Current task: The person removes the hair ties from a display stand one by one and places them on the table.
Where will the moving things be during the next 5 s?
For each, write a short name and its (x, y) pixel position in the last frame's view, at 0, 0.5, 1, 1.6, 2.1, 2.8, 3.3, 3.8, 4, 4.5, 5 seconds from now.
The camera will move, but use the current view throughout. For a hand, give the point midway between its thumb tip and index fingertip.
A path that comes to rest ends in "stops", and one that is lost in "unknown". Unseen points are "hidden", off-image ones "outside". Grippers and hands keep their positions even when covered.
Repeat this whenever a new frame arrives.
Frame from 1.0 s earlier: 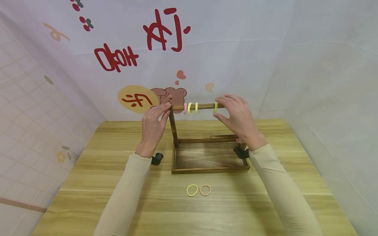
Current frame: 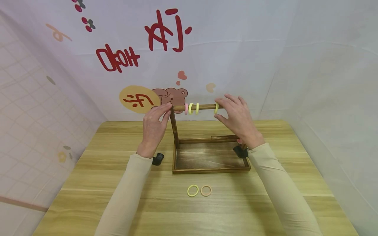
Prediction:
yellow hair tie: (216, 109) (217, 108) (219, 107) (221, 107) (224, 106) (226, 106) (229, 106) (230, 106) (231, 105) (233, 105) (236, 105)

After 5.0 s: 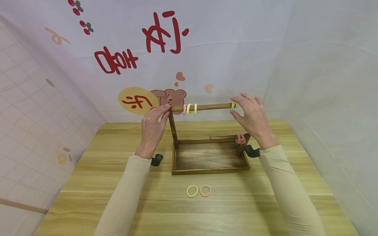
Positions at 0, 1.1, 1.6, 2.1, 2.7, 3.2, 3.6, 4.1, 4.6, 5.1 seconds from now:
yellow hair tie: (233, 105) (239, 105) (240, 109) (237, 116) (233, 128) (228, 138) (225, 148) (223, 160) (219, 166) (218, 172)
right hand: (233, 105) (240, 105) (241, 108) (239, 116) (235, 127) (230, 138) (224, 148) (221, 160) (217, 167) (216, 174)

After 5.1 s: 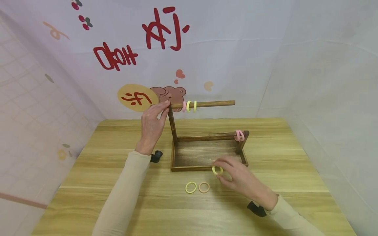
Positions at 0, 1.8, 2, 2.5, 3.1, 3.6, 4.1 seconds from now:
yellow hair tie: (217, 170) (217, 185) stops
right hand: (216, 172) (215, 186) (215, 187) (214, 188) (213, 172) (215, 154) (214, 137)

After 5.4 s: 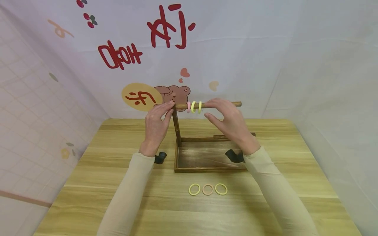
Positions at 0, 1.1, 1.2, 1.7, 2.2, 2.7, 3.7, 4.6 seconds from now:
yellow hair tie: (200, 107) (200, 108) (200, 108) (200, 108) (200, 107) (202, 107) (207, 106) (211, 106)

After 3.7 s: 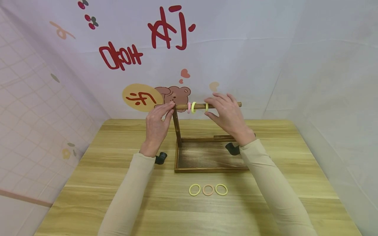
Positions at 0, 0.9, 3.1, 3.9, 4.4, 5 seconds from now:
yellow hair tie: (207, 107) (211, 106) (220, 105) (224, 105) (226, 105) (228, 105)
right hand: (206, 107) (210, 107) (220, 105) (223, 105) (225, 105) (227, 106)

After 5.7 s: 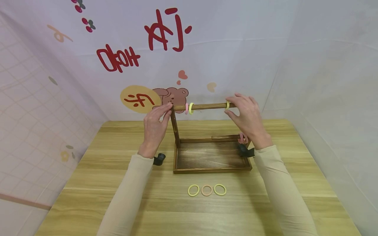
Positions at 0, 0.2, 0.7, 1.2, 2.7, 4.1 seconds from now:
yellow hair tie: (228, 105) (229, 105) (231, 105) (233, 105) (239, 104) (243, 122)
right hand: (228, 105) (228, 105) (230, 105) (233, 105) (240, 105) (243, 122)

